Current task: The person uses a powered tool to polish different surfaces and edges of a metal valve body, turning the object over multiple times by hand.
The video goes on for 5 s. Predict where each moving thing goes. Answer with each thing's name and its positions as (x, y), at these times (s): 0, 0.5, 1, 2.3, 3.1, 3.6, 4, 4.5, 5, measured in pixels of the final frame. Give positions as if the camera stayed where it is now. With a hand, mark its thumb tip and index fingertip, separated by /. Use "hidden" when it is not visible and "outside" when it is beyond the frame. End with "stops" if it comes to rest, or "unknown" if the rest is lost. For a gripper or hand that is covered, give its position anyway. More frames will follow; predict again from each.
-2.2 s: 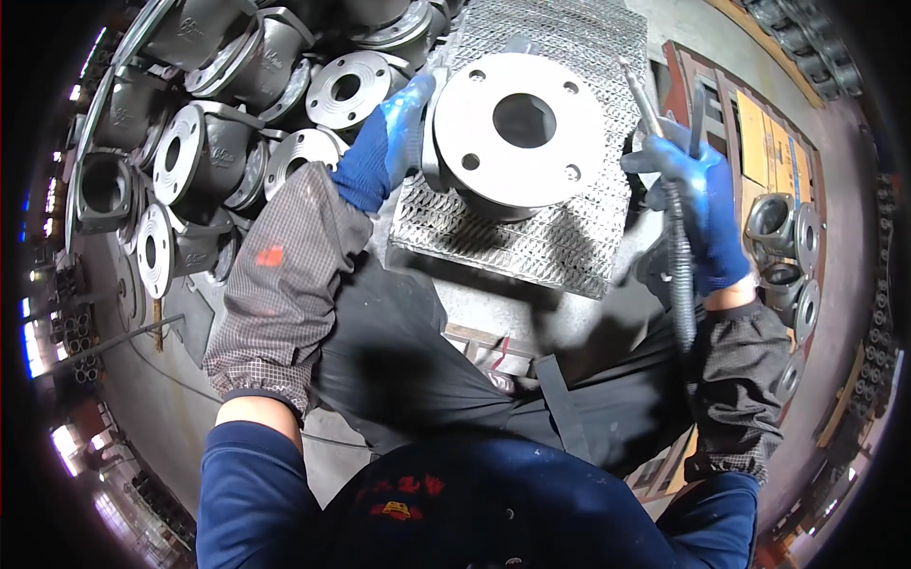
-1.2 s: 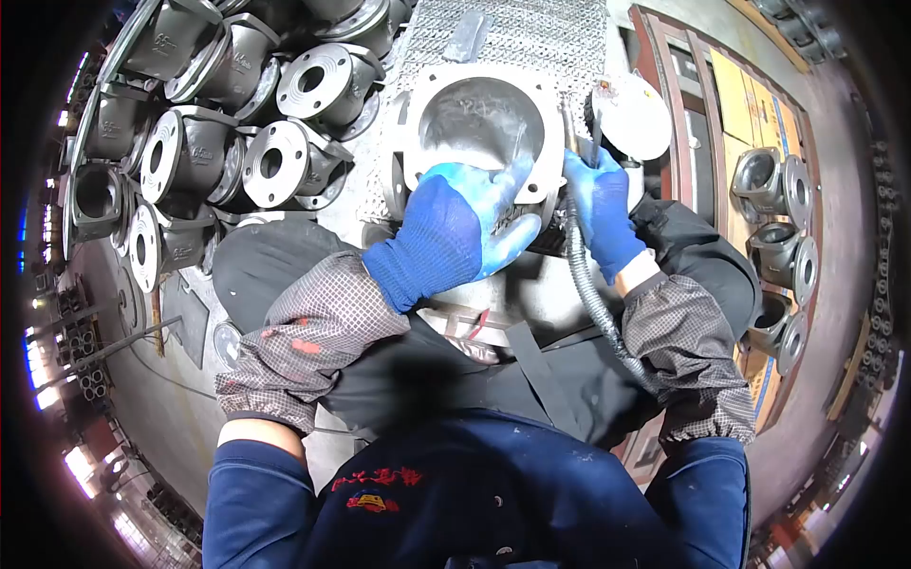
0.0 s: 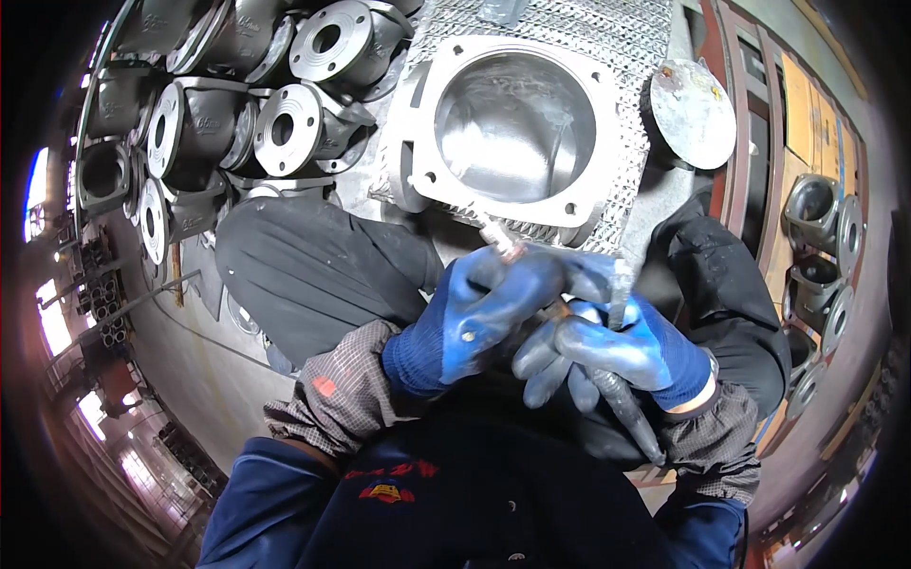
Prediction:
flanged metal valve body: (510, 134) (510, 134) (531, 124) (511, 122) (492, 125) (496, 121) (481, 130) (485, 151) (483, 130)
die grinder with flexible hose: (552, 303) (673, 222) (596, 261) (596, 261) (596, 261) (614, 296) (439, 218) (414, 203) (518, 87)
thin flat metal scraper blade: (618, 306) (714, 256) (708, 213) (646, 147) hidden hidden (585, 232) (489, 219) (597, 77)
left hand: (545, 272)/(584, 269) (464, 211)/(500, 174) (428, 98)/(435, 88) (422, 79)/(425, 56) (401, 106)/(461, 70) (509, 145)/(525, 97) (456, 115)/(504, 120) (449, 166)/(481, 100) (480, 166)/(494, 146)
right hand: (562, 336)/(528, 314) (663, 241)/(660, 228) (690, 217)/(685, 210) (615, 146)/(595, 138) (636, 252)/(628, 267) (631, 243)/(618, 246) (497, 221)/(479, 200) (427, 208)/(409, 261) (588, 112)/(562, 74)

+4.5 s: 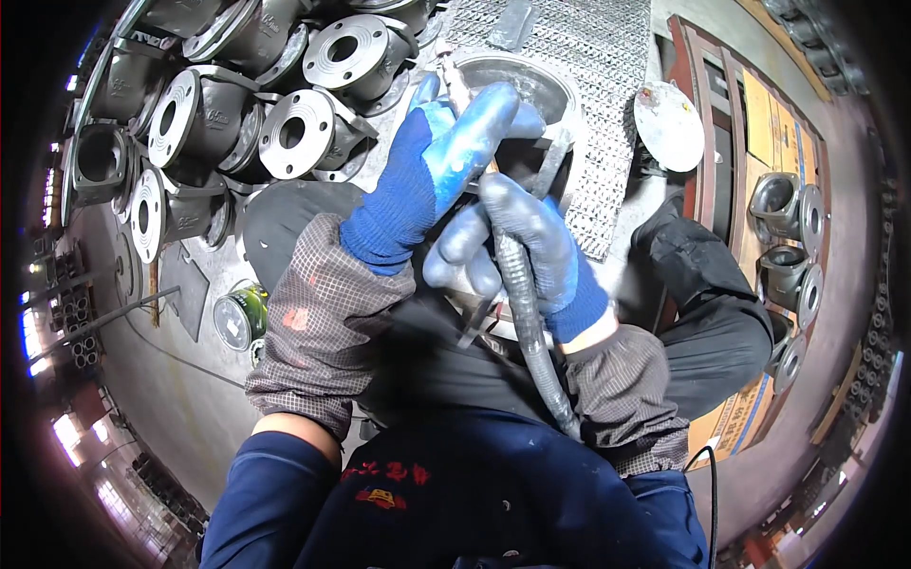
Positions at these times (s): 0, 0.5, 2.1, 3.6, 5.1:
flanged metal valve body: (512, 149) (501, 130) (493, 119) (493, 150) (497, 150)
die grinder with flexible hose: (488, 171) (577, 88) (549, 38) (503, 81) (507, 87)
thin flat metal scraper blade: (538, 192) (603, 91) (560, 40) (494, 103) (492, 89)
left hand: (510, 147)/(532, 100) (516, 158)/(528, 141) (526, 167)/(539, 130) (410, 120)/(406, 111) (404, 120)/(407, 115)
right hand: (488, 182)/(462, 234) (599, 118)/(573, 89) (573, 51)/(540, 46) (515, 112)/(509, 100) (510, 113)/(522, 125)

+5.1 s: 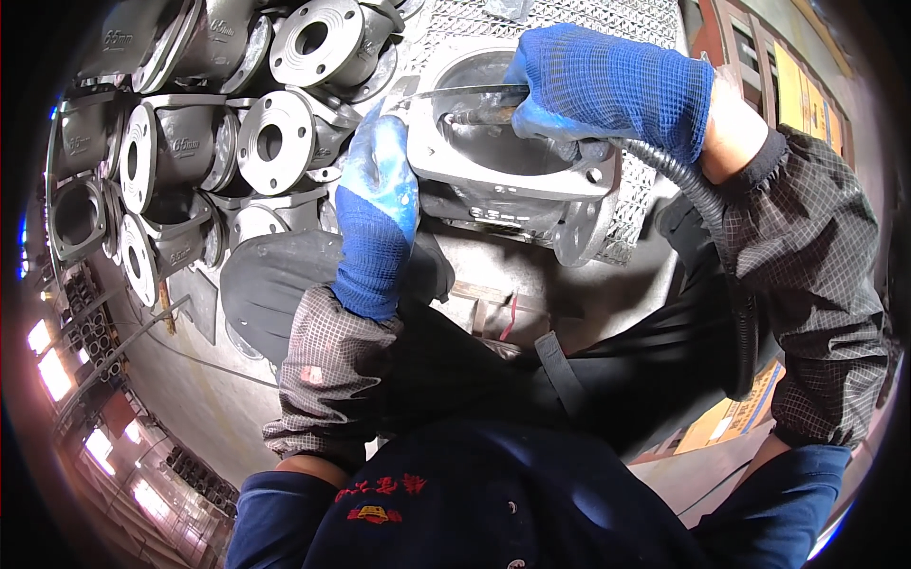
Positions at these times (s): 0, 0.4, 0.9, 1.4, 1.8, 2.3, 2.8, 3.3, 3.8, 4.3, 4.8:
flanged metal valve body: (508, 156) (498, 157) (495, 156) (506, 156) (506, 159) (502, 162) (504, 164) (512, 162) (515, 161) (505, 161) (531, 160)
die grinder with flexible hose: (521, 112) (511, 120) (510, 106) (523, 117) (520, 119) (513, 125) (512, 125) (521, 119) (517, 127) (508, 120) (582, 123)
thin flat metal scraper blade: (498, 88) (490, 93) (493, 74) (500, 87) (497, 85) (491, 97) (493, 102) (503, 93) (497, 107) (492, 97) (582, 86)
left hand: (390, 132)/(395, 118) (383, 137)/(385, 118) (375, 126)/(389, 123) (389, 135)/(397, 123) (394, 154)/(395, 128) (389, 155)/(390, 127) (385, 156)/(386, 132) (394, 147)/(388, 121) (398, 144)/(396, 122) (390, 148)/(384, 121) (417, 170)/(411, 134)
right hand: (524, 122)/(540, 133) (519, 109)/(540, 116) (533, 91)/(540, 84) (518, 108)/(510, 73) (526, 121)/(534, 102) (505, 120)/(523, 112) (511, 121)/(526, 113) (524, 110)/(533, 93) (520, 119)/(536, 106) (512, 109)/(521, 99) (602, 128)/(601, 113)

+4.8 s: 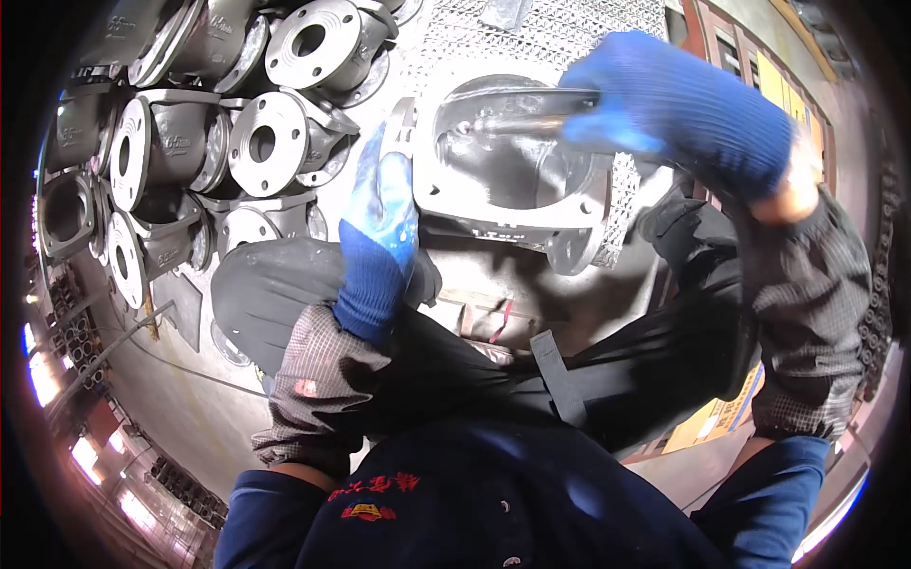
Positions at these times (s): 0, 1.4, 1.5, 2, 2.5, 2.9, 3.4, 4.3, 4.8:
flanged metal valve body: (508, 164) (516, 199) (520, 196) (532, 178) (531, 166) (533, 207) (524, 216) (524, 203) (526, 179)
die grinder with flexible hose: (555, 127) (608, 227) (607, 222) (620, 184) (624, 186) (620, 208) (628, 216) (625, 201) (622, 191)
thin flat metal scraper blade: (555, 92) (646, 184) (647, 178) (656, 184) (661, 186) (657, 201) (665, 201) (657, 196) (656, 179)
left hand: (400, 177)/(394, 143) (472, 238)/(427, 144) (484, 228)/(435, 135) (496, 172)/(429, 106) (493, 161)/(418, 97) (525, 266)/(467, 181) (532, 278)/(461, 194) (518, 299)/(477, 204) (497, 231)/(450, 138)
right hand: (575, 130)/(573, 117) (610, 185)/(605, 168) (612, 180)/(604, 166) (622, 187)/(612, 175) (628, 190)/(614, 179) (621, 209)/(611, 195) (630, 207)/(618, 189) (626, 193)/(614, 183) (624, 176)/(610, 169)

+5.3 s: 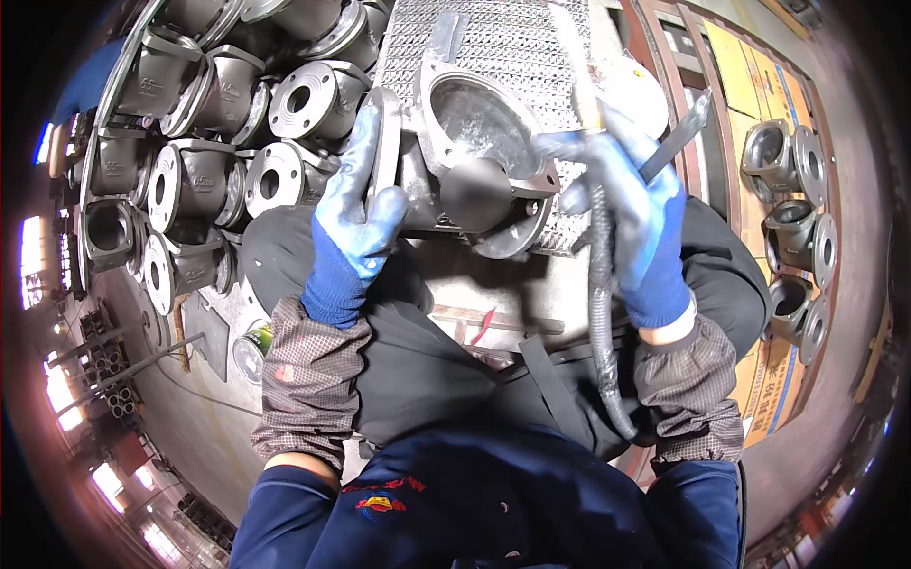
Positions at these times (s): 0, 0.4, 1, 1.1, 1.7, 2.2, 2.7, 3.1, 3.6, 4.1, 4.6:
flanged metal valve body: (458, 159) (460, 150) (464, 141) (470, 138) (460, 143) (448, 140) (442, 156) (454, 164) (448, 161) stops
die grinder with flexible hose: (589, 117) (393, 232) (416, 212) (426, 205) (547, 257) stops
thin flat metal scraper blade: (662, 156) (454, 206) (447, 260) (456, 254) (641, 222) (631, 143) (600, 155) (587, 177) (574, 179) (573, 187) (572, 172)
left hand: (398, 182)/(369, 113) (334, 164)/(384, 120) (380, 139)/(381, 102) (392, 139)/(393, 114) (388, 126)/(384, 79) (372, 134)/(372, 81) (398, 163)/(399, 104) (389, 185)/(399, 129) (403, 176)/(409, 117) (409, 175)/(412, 109) (409, 173)/(416, 102)
right hand: (595, 150)/(568, 124) (411, 245)/(391, 255) (439, 241)/(460, 236) (450, 235)/(472, 233) (629, 221)/(638, 223) (615, 155)/(611, 143) (616, 163)/(604, 143) (625, 200)/(585, 162) (596, 186)/(564, 167) (590, 189)/(567, 176) (596, 179)/(567, 163)

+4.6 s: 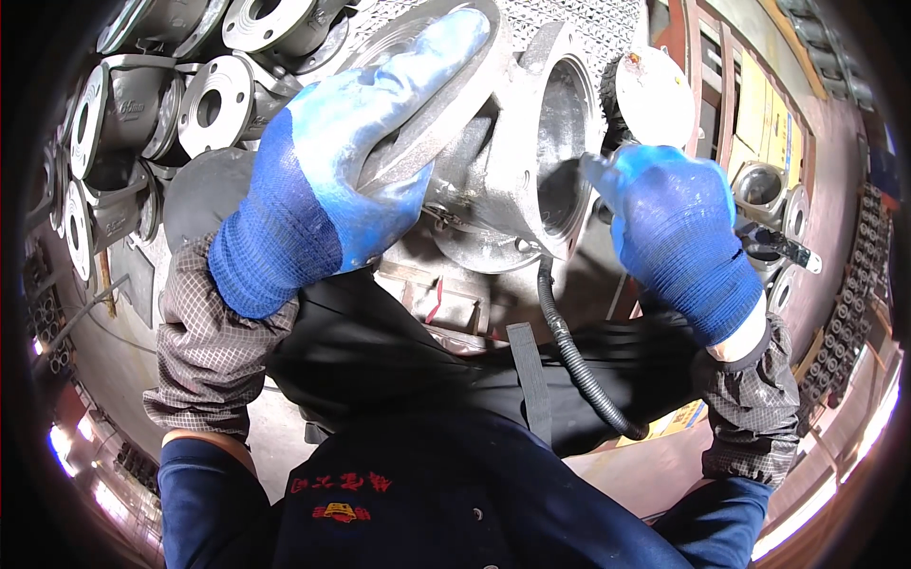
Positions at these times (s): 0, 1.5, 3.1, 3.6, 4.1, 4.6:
flanged metal valve body: (487, 142) (475, 105) (476, 108) (476, 106) (459, 112) (426, 110)
thin flat metal scraper blade: (605, 178) (589, 63) (599, 57) (593, 62) (657, 137) hidden
left hand: (424, 143)/(474, 45) (366, 75)/outside (371, 73)/outside (372, 86)/(392, 5) (362, 91)/(368, 7) (331, 96)/(330, 39)
right hand: (631, 197)/(601, 165) (624, 100)/(580, 48) (632, 76)/(595, 48) (626, 73)/(592, 51) (659, 144)/(644, 117) (549, 138)/(543, 117)

